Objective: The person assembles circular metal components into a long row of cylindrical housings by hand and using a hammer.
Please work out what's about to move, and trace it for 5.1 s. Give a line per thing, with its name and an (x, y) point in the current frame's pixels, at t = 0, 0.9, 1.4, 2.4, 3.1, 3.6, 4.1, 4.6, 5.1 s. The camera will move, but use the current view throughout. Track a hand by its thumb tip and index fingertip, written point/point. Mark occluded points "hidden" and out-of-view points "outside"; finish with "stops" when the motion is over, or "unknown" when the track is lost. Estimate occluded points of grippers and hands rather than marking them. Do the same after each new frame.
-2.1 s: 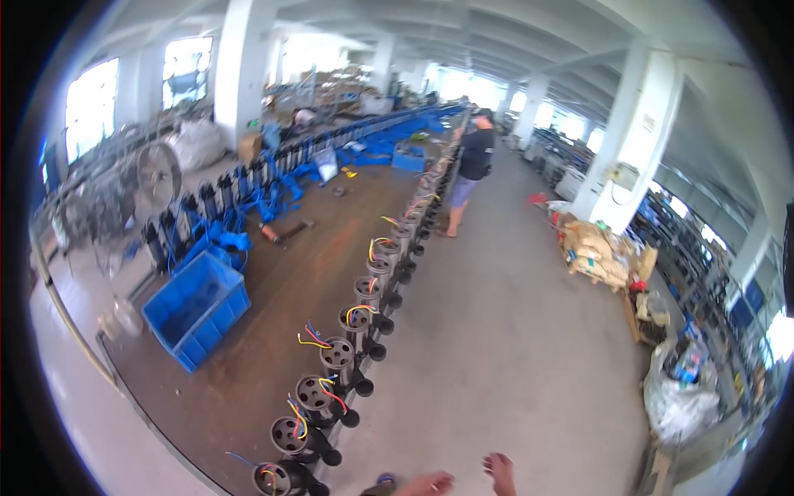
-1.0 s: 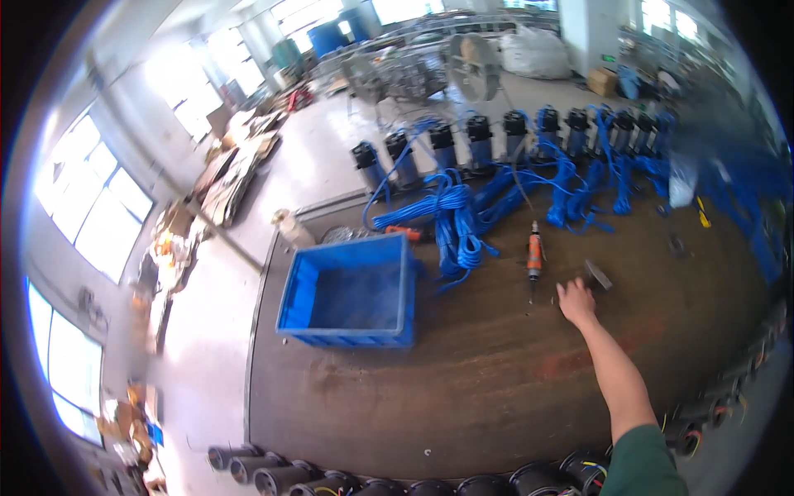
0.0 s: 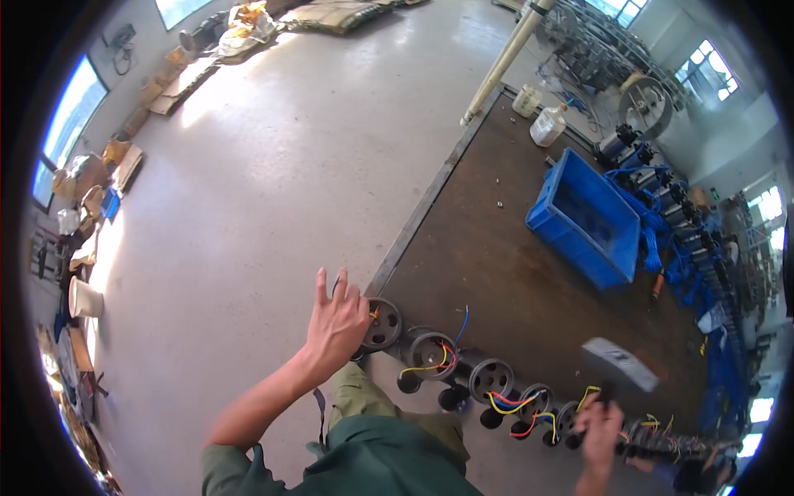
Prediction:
hammer with dark handle: (612, 378) (264, 332) (208, 329) (188, 334) (459, 380) (483, 410) (423, 394) (400, 395) (524, 416)
left hand: (368, 313)/(357, 298) (385, 285)/(386, 299) (388, 283)/(388, 296) (384, 284)/(383, 298) (391, 334)/(388, 310) (435, 345)/(431, 329) (454, 330)/(455, 330) (463, 331)/(453, 332) (441, 439)/(450, 404)
right hand: (595, 401)/(586, 407) (397, 364)/(411, 372) (399, 362)/(413, 370) (403, 363)/(415, 373) (447, 392)/(449, 404) (462, 413)/(462, 415) (440, 393)/(450, 399) (444, 393)/(454, 395) (502, 419)/(504, 424)

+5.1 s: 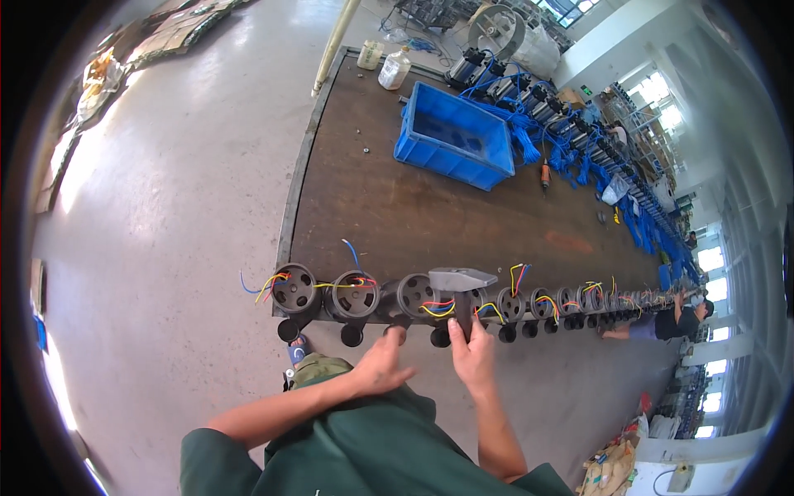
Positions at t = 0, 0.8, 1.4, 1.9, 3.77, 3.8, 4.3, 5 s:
hammer with dark handle: (462, 294) (447, 311) (448, 294) (465, 289) (493, 304) (494, 304) (494, 310) (504, 297)
left hand: (410, 370)/(400, 335) (425, 320)/(403, 280) (423, 319)/(402, 280) (418, 320)/(398, 281) (473, 346)/(489, 329) (469, 349)/(486, 332) (458, 351)/(475, 336) (463, 346)/(476, 332)
right hand: (450, 322)/(456, 327) (444, 327)/(452, 330) (449, 319)/(454, 330) (451, 317)/(455, 327) (493, 329)/(498, 328) (490, 330)/(496, 329) (489, 329)/(495, 329) (500, 324)/(499, 331)

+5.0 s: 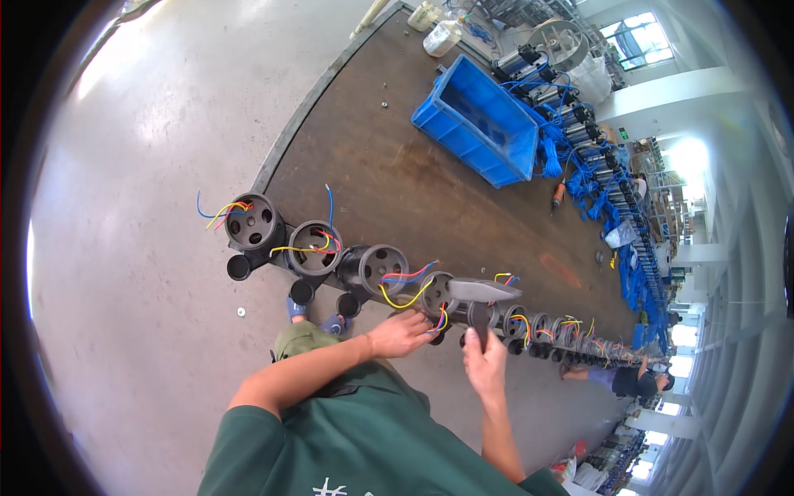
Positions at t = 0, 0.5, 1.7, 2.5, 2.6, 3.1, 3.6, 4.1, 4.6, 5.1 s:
hammer with dark handle: (480, 304) (496, 311) (444, 298) (516, 341) (519, 338) (502, 320) (501, 319) (497, 320) (487, 313) (568, 334)
left hand: (420, 341)/(438, 331) (421, 343)/(438, 331) (384, 315)/(381, 311) (480, 292)/(469, 282) (484, 286)/(471, 282) (495, 277)/(487, 283) (494, 274)/(487, 283) (496, 274)/(488, 282) (488, 268)/(480, 273) (515, 320)/(520, 313)
right hand: (466, 332)/(463, 338) (469, 330)/(468, 337) (445, 323)/(452, 321) (511, 366)/(510, 363) (512, 359)/(509, 358) (493, 345)/(494, 344) (497, 339)/(498, 338) (491, 339)/(493, 337) (491, 338)/(490, 337) (555, 351)/(546, 358)

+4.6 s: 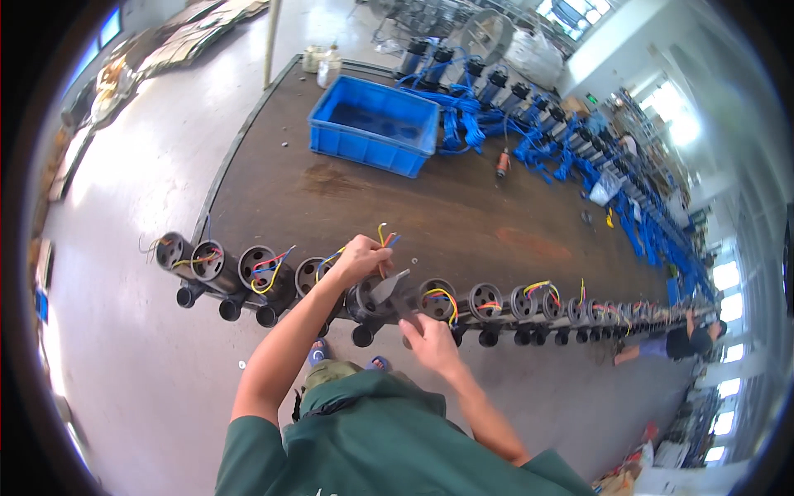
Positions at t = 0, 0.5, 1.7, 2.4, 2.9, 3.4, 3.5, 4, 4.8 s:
hammer with dark handle: (397, 298) (508, 296) (454, 312) (440, 312) (432, 294) (521, 289) (521, 293) (521, 294) (499, 299)
left hand: (389, 251)/(386, 260) (441, 300)/(444, 290) (427, 277)/(431, 272) (425, 279)/(425, 270) (403, 281)/(399, 271) (489, 313)/(473, 314) (482, 322)/(470, 325) (482, 337)/(476, 338) (487, 339)/(482, 337)
right hand: (407, 324)/(414, 326) (495, 322)/(489, 334) (449, 331)/(456, 333) (442, 334)/(449, 338) (443, 325)/(448, 324) (522, 317)/(522, 319) (522, 320)/(522, 324) (518, 321)/(520, 326) (507, 321)/(512, 322)

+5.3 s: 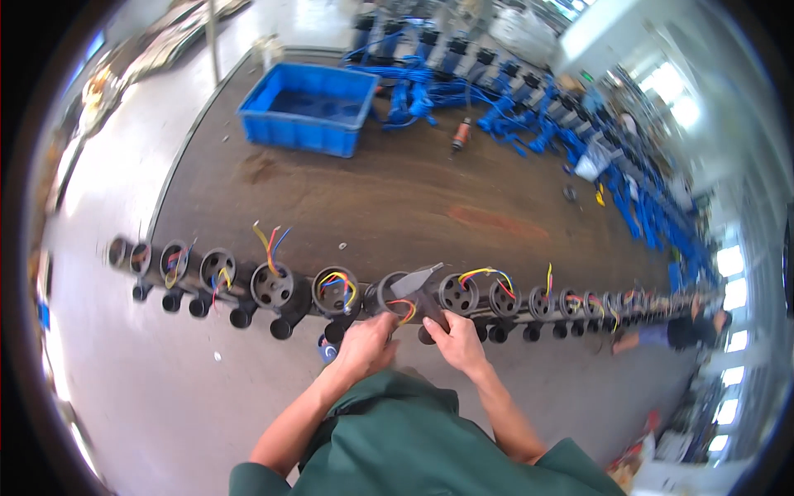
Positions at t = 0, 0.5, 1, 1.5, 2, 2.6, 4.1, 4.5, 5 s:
hammer with dark handle: (422, 291) (497, 310) (487, 331) (485, 326) (491, 330) (470, 309) (532, 332) (536, 321) (538, 316)
round metal cover with holes: (396, 293) (397, 291) (385, 285) (362, 229) (382, 202) (381, 127) stops
round metal cover with holes: (459, 293) (459, 293) (459, 293) (459, 293) (459, 293) (459, 293) (459, 296) (411, 219) (408, 210)
left hand: (400, 343)/(396, 325) (402, 313)/(423, 269) (404, 304)/(433, 273) (423, 204)/(446, 226) (431, 248)/(422, 233) (476, 259)/(465, 270) (464, 309)/(477, 253) (428, 193)/(435, 208) (486, 290)/(489, 275)
right hand: (429, 319)/(437, 325) (481, 337)/(478, 346) (475, 356)/(468, 367) (475, 353)/(469, 362) (478, 355)/(471, 362) (467, 328)/(471, 335) (521, 353)/(512, 364) (531, 344)/(525, 353) (539, 340)/(535, 345)

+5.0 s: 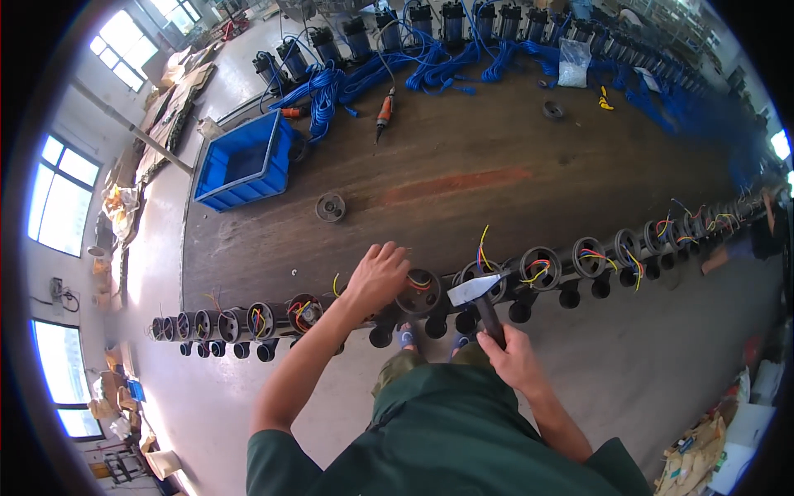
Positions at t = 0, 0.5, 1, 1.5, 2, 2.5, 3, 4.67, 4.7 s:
hammer with dark handle: (480, 300) (438, 301) (450, 298) (456, 287) (454, 288) (533, 283) (512, 283) (542, 279) (534, 283)
left hand: (407, 283)/(407, 264) (424, 239)/(427, 253) (431, 239)/(439, 247) (428, 238)/(431, 249) (417, 242)/(421, 251) (486, 264)/(483, 253) (499, 244)/(492, 255) (505, 241)/(487, 256) (506, 241)/(489, 256)
right hand: (480, 335)/(486, 339) (444, 324)/(457, 327) (451, 321)/(464, 324) (460, 314)/(474, 319) (456, 314)/(468, 324) (519, 316)/(523, 328) (500, 314)/(511, 321) (515, 310)/(520, 330) (512, 310)/(518, 330)

